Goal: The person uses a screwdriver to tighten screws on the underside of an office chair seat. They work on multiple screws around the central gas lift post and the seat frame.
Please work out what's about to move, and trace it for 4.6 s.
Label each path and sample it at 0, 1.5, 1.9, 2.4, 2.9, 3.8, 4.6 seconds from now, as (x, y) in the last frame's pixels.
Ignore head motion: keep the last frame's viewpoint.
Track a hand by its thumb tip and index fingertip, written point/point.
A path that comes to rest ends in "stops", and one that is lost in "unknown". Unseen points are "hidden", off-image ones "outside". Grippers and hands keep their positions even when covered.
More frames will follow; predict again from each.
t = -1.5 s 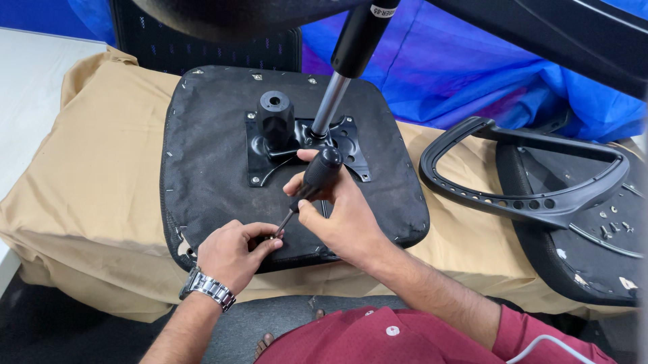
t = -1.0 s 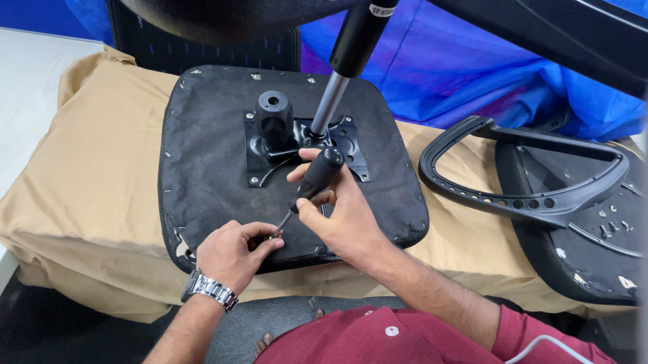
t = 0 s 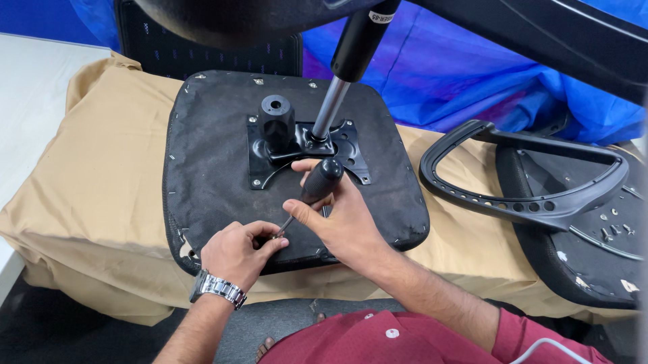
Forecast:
right hand: (290, 209)/(299, 169) (300, 197)/(311, 154) (297, 202)/(307, 160) (300, 203)/(304, 159) (297, 207)/(302, 161) (294, 213)/(301, 169) (303, 201)/(312, 148)

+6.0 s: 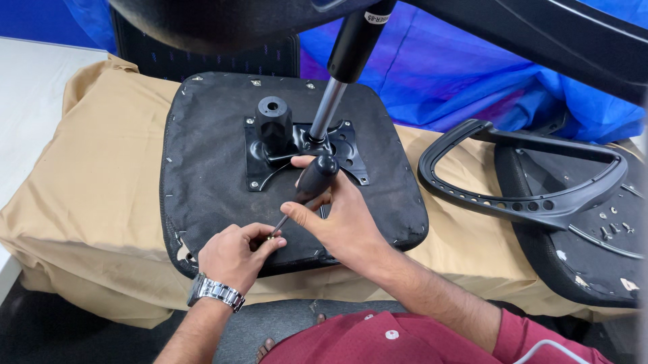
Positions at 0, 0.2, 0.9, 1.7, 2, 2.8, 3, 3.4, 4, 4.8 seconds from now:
right hand: (289, 214)/(300, 166) (290, 207)/(301, 157) (291, 212)/(300, 161) (294, 204)/(304, 153) (293, 201)/(303, 152) (291, 208)/(301, 155) (298, 203)/(309, 151) (301, 203)/(309, 155) (290, 210)/(296, 168) (294, 208)/(304, 159)

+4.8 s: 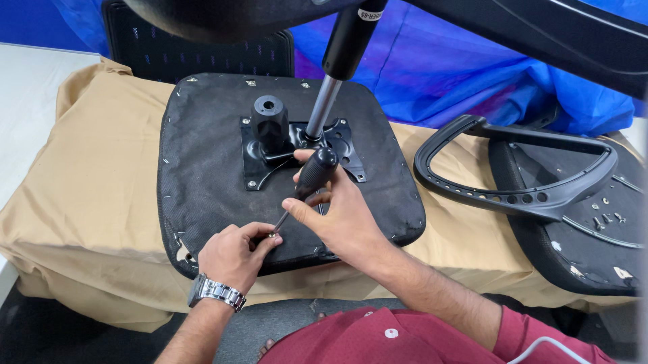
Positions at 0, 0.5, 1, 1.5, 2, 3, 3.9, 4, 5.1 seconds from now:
right hand: (291, 206)/(301, 158) (287, 208)/(297, 157) (292, 201)/(309, 140) (296, 198)/(307, 149) (296, 202)/(299, 161) (287, 208)/(296, 174) (288, 205)/(293, 175) (293, 206)/(292, 167) (289, 202)/(293, 163)

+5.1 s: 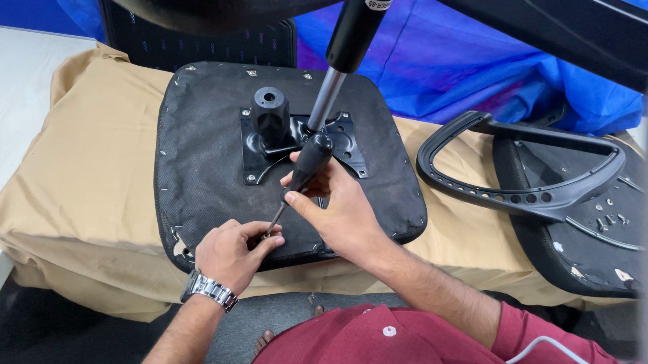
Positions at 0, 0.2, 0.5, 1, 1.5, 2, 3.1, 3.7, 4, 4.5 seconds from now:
black-handled screwdriver: (302, 177) (302, 178) (305, 177) (308, 179) (304, 181) (310, 185) (318, 180) (307, 181) (307, 180) (306, 185)
right hand: (288, 196)/(293, 156) (290, 205)/(297, 163) (293, 197)/(296, 154) (290, 200)/(299, 161) (288, 208)/(293, 171) (285, 208)/(290, 178) (297, 196)/(303, 161) (286, 205)/(294, 178) (290, 200)/(292, 162) (287, 208)/(291, 175)

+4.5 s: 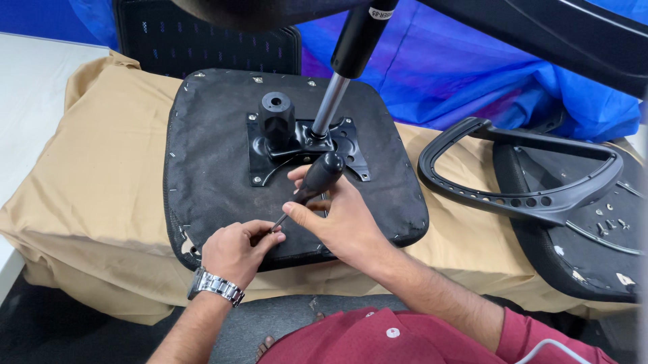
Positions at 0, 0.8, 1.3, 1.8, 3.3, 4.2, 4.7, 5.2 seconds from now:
black-handled screwdriver: (310, 188) (310, 185) (314, 188) (315, 183) (322, 178) (400, 222) (400, 260) (494, 265)
silver screw: (272, 231) (272, 231) (276, 229) (276, 229) (277, 230) (310, 232) (375, 253) (490, 266)
left hand: (284, 234)/(274, 229) (279, 233)/(276, 227) (282, 232)/(273, 227) (282, 232)/(276, 226) (283, 234)/(275, 226) (301, 232)/(303, 225) (356, 247)/(359, 245) (444, 257)/(438, 246)
right hand: (292, 210)/(296, 178) (297, 205)/(302, 166) (293, 208)/(302, 176) (293, 207)/(301, 177) (307, 196)/(310, 161) (375, 210)/(376, 205) (375, 252)/(368, 245) (474, 260)/(462, 251)

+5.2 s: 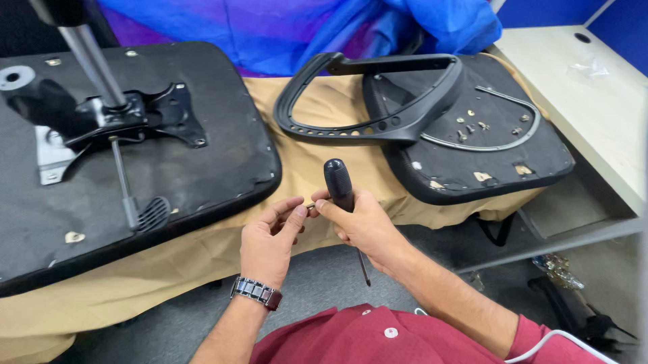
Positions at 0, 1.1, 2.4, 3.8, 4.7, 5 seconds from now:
black-handled screwdriver: (345, 205) (492, 157) (512, 126) (350, 180) (243, 188) (232, 194)
silver screw: (310, 207) (486, 126) (515, 102) (461, 129) hidden hidden
left hand: (302, 210)/(302, 201) (461, 145)/(455, 139) (483, 122)/(477, 123) (316, 221)/(313, 211) (187, 243)/(189, 232) (66, 280)/(101, 281)
right hand: (319, 205)/(316, 200) (472, 146)/(465, 153) (500, 120)/(491, 119) (332, 170)/(326, 184) (224, 171)/(234, 189) (203, 200)/(218, 213)

